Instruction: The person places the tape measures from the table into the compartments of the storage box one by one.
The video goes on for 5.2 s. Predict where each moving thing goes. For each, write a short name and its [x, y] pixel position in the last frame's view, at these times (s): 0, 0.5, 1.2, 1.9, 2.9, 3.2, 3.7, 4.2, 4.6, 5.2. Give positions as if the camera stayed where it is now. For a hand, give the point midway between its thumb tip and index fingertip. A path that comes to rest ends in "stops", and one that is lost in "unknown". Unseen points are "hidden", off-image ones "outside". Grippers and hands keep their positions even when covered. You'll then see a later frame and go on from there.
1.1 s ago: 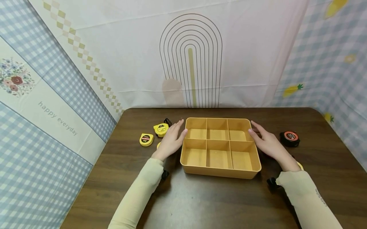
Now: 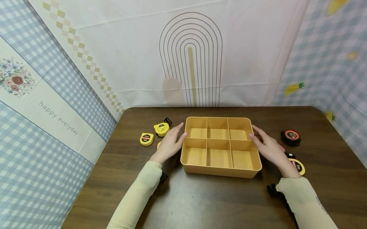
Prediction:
left hand: [186, 128] [183, 126] [175, 124] [163, 124] [148, 128] [146, 130] [148, 134] [149, 136] stops

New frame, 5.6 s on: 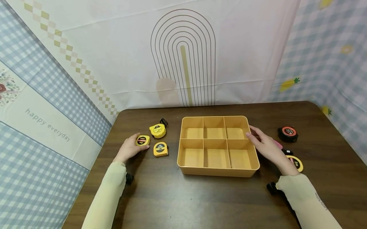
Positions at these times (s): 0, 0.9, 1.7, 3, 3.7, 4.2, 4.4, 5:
small yellow tape measure with black and red label: [142, 141] [141, 139] [138, 135] [131, 121] [128, 114] [130, 113] [131, 114] [133, 115]
left hand: [146, 139] [144, 137] [141, 133] [134, 119] [131, 113] [133, 111] [134, 112] [137, 113]

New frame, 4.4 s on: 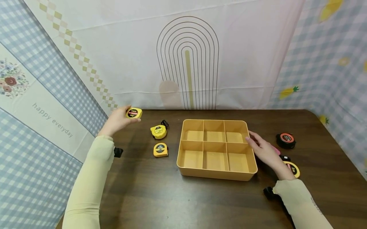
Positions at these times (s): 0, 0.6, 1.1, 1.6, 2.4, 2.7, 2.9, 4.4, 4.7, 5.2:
small yellow tape measure with black and red label: [134, 113] [136, 115] [139, 114] [143, 112] [151, 109] [155, 108] [157, 109] [173, 104] [176, 103] [183, 102]
left hand: [137, 112] [139, 113] [142, 113] [145, 111] [154, 107] [158, 107] [160, 107] [176, 104] [181, 103] [187, 102]

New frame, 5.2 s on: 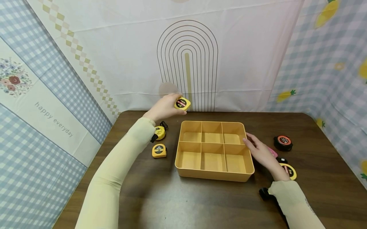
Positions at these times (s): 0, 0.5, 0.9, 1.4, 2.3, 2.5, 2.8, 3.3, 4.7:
small yellow tape measure with black and red label: [182, 104] [186, 104] [189, 105] [194, 107] [207, 110] [209, 110] [213, 114] [221, 111] [229, 120]
left hand: [186, 104] [190, 104] [192, 105] [197, 107] [210, 110] [213, 110] [216, 114] [224, 111] [232, 121]

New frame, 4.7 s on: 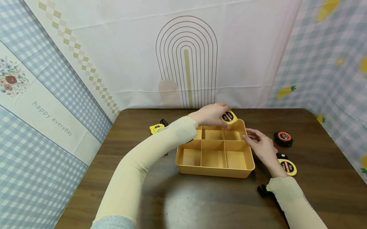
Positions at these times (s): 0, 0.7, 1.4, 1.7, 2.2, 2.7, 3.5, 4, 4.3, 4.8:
small yellow tape measure with black and red label: [229, 117] [234, 123] [236, 128] [237, 129] [238, 129] [236, 129] [232, 137] stops
left hand: [233, 118] [238, 123] [239, 129] [240, 130] [240, 130] [240, 131] [239, 128] [239, 127] [237, 127] [232, 125]

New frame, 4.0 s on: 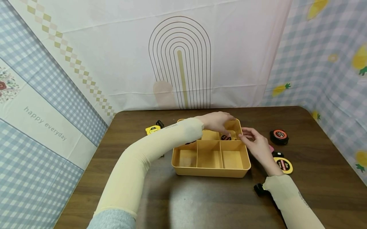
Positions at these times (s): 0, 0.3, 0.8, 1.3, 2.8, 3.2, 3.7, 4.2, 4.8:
left hand: [235, 127] [233, 126] [227, 124] [221, 123] [188, 116] [178, 114] [170, 113] [167, 115] [165, 123]

